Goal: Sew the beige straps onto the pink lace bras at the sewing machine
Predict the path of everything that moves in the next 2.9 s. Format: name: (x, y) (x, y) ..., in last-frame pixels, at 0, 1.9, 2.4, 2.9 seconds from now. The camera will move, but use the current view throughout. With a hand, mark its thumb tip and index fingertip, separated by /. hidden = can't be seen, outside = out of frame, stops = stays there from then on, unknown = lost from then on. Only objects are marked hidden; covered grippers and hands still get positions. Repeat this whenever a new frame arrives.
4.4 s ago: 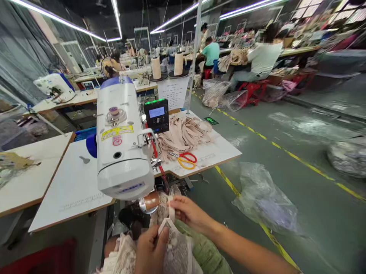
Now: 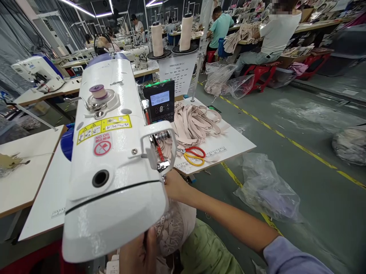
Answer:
pink lace bra with beige straps: (173, 227) (173, 226) (166, 223) (164, 217)
left hand: (151, 230)/(151, 218) (143, 220)/(139, 207) unknown

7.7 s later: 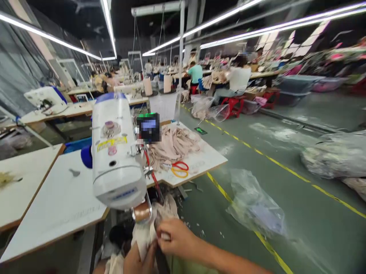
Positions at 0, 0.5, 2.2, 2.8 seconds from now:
pink lace bra with beige straps: (150, 228) (151, 236) (131, 226) (134, 227)
left hand: (154, 236)/(152, 232) (157, 243)/(156, 248) unknown
right hand: (160, 243)/(157, 241) (165, 240)/(165, 235) (152, 211)/(150, 214) (150, 212)/(149, 212)

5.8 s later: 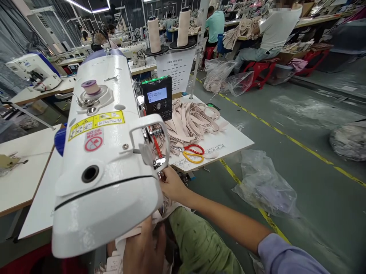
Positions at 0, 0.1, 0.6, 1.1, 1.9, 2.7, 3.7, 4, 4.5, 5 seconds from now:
pink lace bra with beige straps: (150, 221) (149, 221) (145, 223) (180, 223) (162, 233) (170, 222) (159, 244) (158, 245) (155, 244) (161, 236)
red and yellow scissors: (190, 153) (190, 153) (190, 153) (190, 153) (190, 153) (189, 153) (192, 246) (184, 253) (180, 250) (184, 251)
left hand: (157, 225)/(150, 202) (158, 225)/(149, 202) (161, 229)/(139, 212) unknown
right hand: (152, 179)/(150, 169) (154, 178)/(153, 169) (164, 192)/(161, 184) (179, 248)/(179, 254) (167, 235)/(164, 224) (193, 152)/(188, 147) (200, 251)/(189, 235) (196, 264)/(183, 242) (186, 252)/(176, 236) (191, 253)/(184, 238)

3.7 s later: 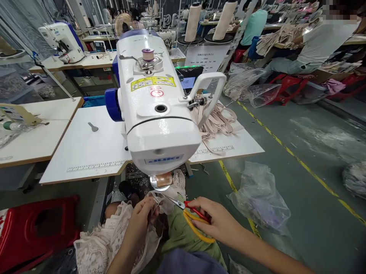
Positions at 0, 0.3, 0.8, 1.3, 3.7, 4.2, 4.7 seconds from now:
pink lace bra with beige straps: (161, 207) (160, 208) (157, 206) (162, 203) (143, 205) (141, 205) (138, 205)
red and yellow scissors: (190, 213) (184, 215) (180, 214) (185, 215) (210, 141) stops
left hand: (156, 199)/(158, 210) (156, 198)/(157, 208) (156, 196)/(156, 208) (160, 198)/(160, 210) (163, 203)/(161, 180) (162, 198)/(161, 178) (162, 197)/(161, 176)
right hand: (194, 220)/(187, 208) (189, 228)/(181, 211) (182, 219)/(175, 206) (187, 220)/(182, 209) unknown

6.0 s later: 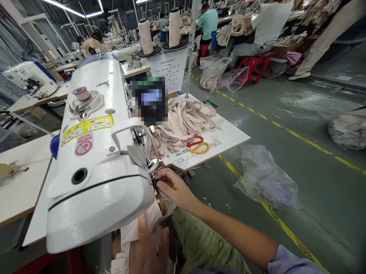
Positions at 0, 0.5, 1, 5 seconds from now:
pink lace bra with beige straps: (143, 225) (159, 227) (177, 228) (189, 230)
left hand: (160, 229)/(140, 209) (182, 247)/(166, 228) (167, 268)/(173, 243) (171, 235)/(169, 217)
right hand: (158, 182)/(156, 179) (170, 218)/(169, 217) (174, 251)/(171, 250) (179, 171)/(178, 181)

